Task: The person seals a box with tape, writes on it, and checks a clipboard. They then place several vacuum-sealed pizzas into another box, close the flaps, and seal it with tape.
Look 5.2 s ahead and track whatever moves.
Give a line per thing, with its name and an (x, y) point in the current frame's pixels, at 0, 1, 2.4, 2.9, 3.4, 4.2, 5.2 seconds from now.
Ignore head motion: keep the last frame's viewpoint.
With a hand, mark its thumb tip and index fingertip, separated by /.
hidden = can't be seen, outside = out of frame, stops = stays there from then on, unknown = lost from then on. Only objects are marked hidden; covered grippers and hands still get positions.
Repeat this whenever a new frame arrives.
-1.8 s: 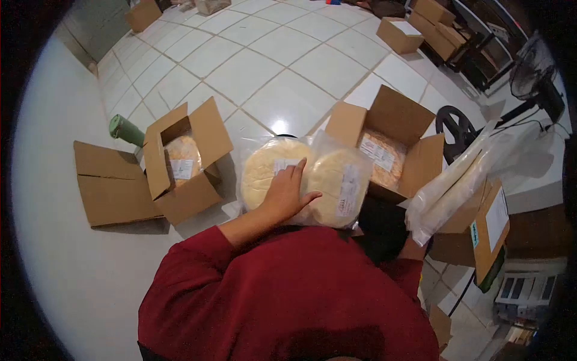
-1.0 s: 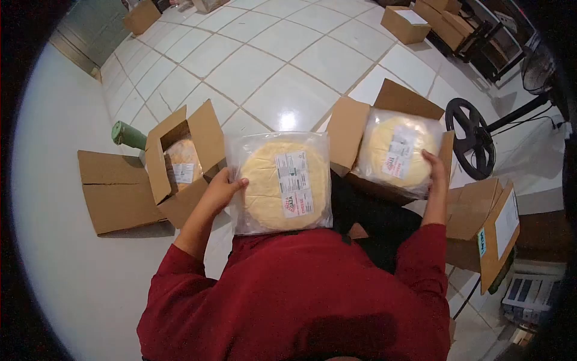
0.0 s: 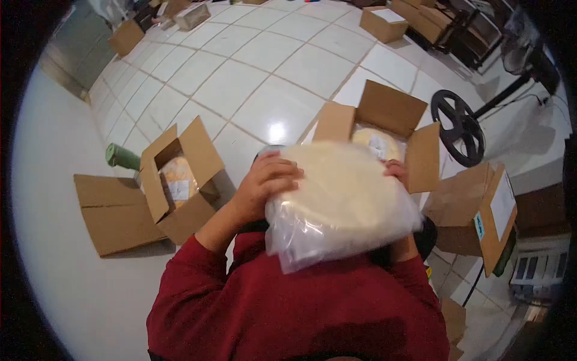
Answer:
stack of vacuum-sealed cheese pizzas: (339, 199) (389, 141) hidden hidden hidden hidden hidden
small brown cardboard box: (380, 135) (380, 135) (383, 147) (379, 125) (381, 121) (380, 125) (370, 143)
left hand: (290, 198)/(296, 182) (364, 138)/(354, 121) (371, 188)/(383, 164) (366, 154)/(377, 135) (376, 118)/(375, 119) (375, 133)/(376, 113) (360, 134)/(342, 113)
right hand: (378, 185)/(383, 175) (412, 146)/(425, 140) (408, 194)/(402, 175) (385, 171)/(389, 170) (411, 157)/(401, 150) (404, 119)/(416, 109) (394, 144)/(410, 133)

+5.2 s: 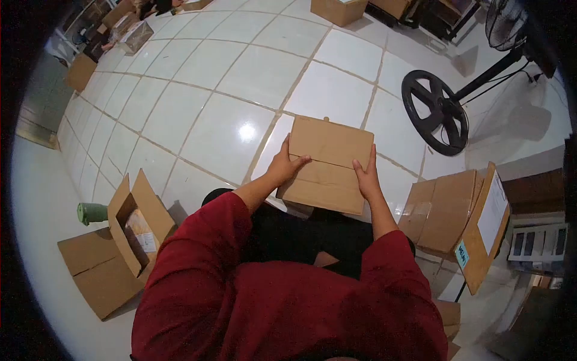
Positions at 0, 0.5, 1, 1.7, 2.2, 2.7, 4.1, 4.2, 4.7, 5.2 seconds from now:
small brown cardboard box: (326, 165) (328, 166) (324, 165) (324, 166) (316, 167) (311, 170) (322, 167) (322, 168) (326, 165) (329, 166)
orange and green tape dispenser: hidden (406, 290) (406, 290) (375, 188) (345, 158) (344, 157) (321, 157) (323, 158) (357, 164) (392, 176)
left hand: (311, 160)/(288, 135) (303, 153)/(301, 139) (301, 152)/(299, 138) (298, 152)/(297, 140) (298, 149)/(293, 139) (327, 147)/(331, 149) (295, 151)/(288, 140) (303, 169)/(297, 122) (296, 176)/(302, 135) (297, 176)/(302, 136)
right hand: (356, 161)/(376, 144) (376, 227)/(388, 207) (408, 291)/(412, 288) (364, 201)/(388, 174) (340, 170)/(357, 145) (342, 169)/(355, 146) (334, 167)/(320, 145) (331, 170)/(323, 145) (376, 173)/(355, 152) (395, 187)/(390, 164)

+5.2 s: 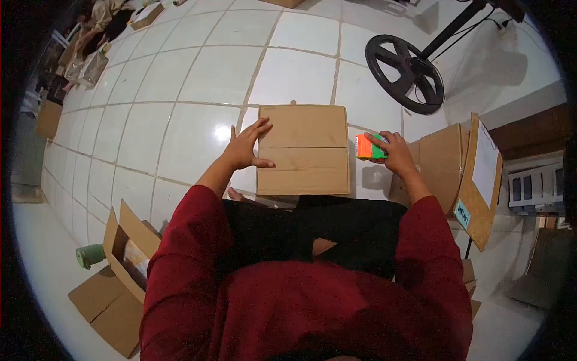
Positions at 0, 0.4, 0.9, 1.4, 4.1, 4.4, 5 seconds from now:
orange and green tape dispenser: (371, 146) (357, 152) (370, 165) (378, 165) stops
left hand: (273, 168)/(269, 125) (273, 170)/(270, 124) (279, 148)/(265, 123) (273, 152)/(261, 132) (176, 223)/(174, 215) (213, 168)/(212, 154) (305, 171)/(281, 165)
right hand: (378, 157)/(367, 134) (365, 157)/(353, 141) (361, 161)/(363, 146) (325, 155)/(339, 135) (350, 253)/(354, 244) (408, 258)/(410, 255) (309, 127)/(314, 122)

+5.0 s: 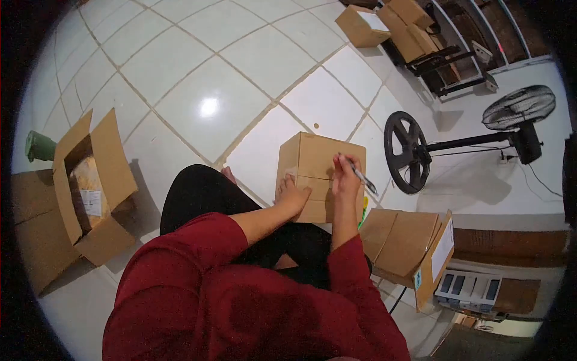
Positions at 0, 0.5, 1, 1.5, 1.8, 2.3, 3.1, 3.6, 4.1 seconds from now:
small brown cardboard box: (320, 177) (317, 177) (315, 177) (313, 178) (312, 177) stops
black and clear pen: (362, 177) (346, 153) (344, 154) (345, 154) (346, 154) (336, 155) stops
right hand: (343, 159)/(347, 157) (323, 139)/(329, 142) (321, 138)/(327, 143) (323, 138)/(329, 142) (324, 139)/(330, 143) (311, 140)/(317, 144) stops

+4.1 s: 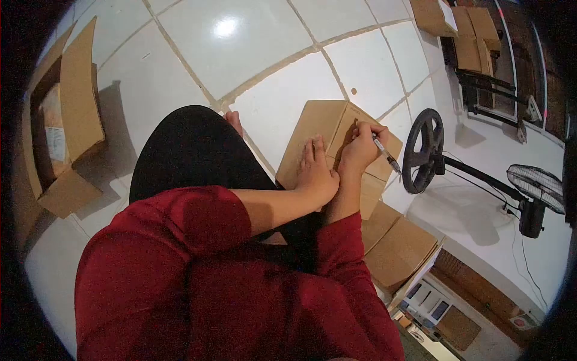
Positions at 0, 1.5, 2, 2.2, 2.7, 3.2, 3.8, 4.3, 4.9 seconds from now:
small brown cardboard box: (336, 160) (340, 160) (358, 172) (352, 164) (350, 162) (384, 215) hidden hidden hidden
black and clear pen: (385, 152) (393, 156) (404, 284) (419, 328) (398, 308) (360, 329) (393, 357) outside (385, 360)
brown clipboard with printed sheet: (417, 275) (417, 275) (417, 275) (417, 275) (412, 278) (370, 269) (369, 275) stops
left hand: (331, 169)/(316, 136) (332, 170)/(316, 136) (339, 165)/(320, 132) (331, 155)/(306, 124) (328, 152)/(321, 119) (377, 257)/(372, 243) (391, 328)/(398, 291) (372, 345)/(385, 303) (369, 344)/(383, 303)
right hand: (361, 123)/(368, 129) (372, 129)/(380, 136) (417, 265)/(414, 249) (432, 320)/(433, 303) (392, 306)/(392, 303) (364, 319)/(368, 304) (406, 348)/(407, 344) (401, 344)/(401, 351) (399, 341)/(399, 348)

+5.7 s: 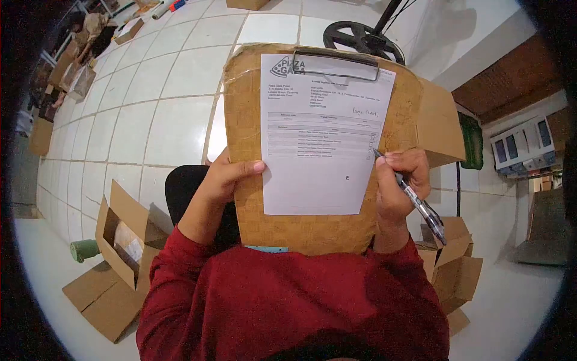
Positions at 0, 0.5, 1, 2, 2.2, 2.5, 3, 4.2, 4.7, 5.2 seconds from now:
black and clear pen: (412, 196) (437, 207) (435, 211) (465, 238) (464, 238) (458, 222) hidden (312, 150) (314, 145) (300, 100)
brown clipboard with printed sheet: (316, 151) (314, 145) (331, 141) (365, 139) (368, 141) (367, 132) (436, 110) (436, 117) stops
open cardboard box with pizzas: (128, 238) (128, 238) (128, 238) (128, 238) (128, 238) (128, 238) (128, 238) (128, 238) (128, 232) (169, 127)
right hand: (383, 160)/(393, 167) (430, 159)/(437, 146) (401, 184)/(399, 159) (442, 207)/(442, 179) (443, 207)/(443, 182) (437, 191)/(435, 166) (480, 136)/(477, 127) (308, 142)/(311, 131) (308, 137)/(309, 130) (309, 105)/(313, 98)

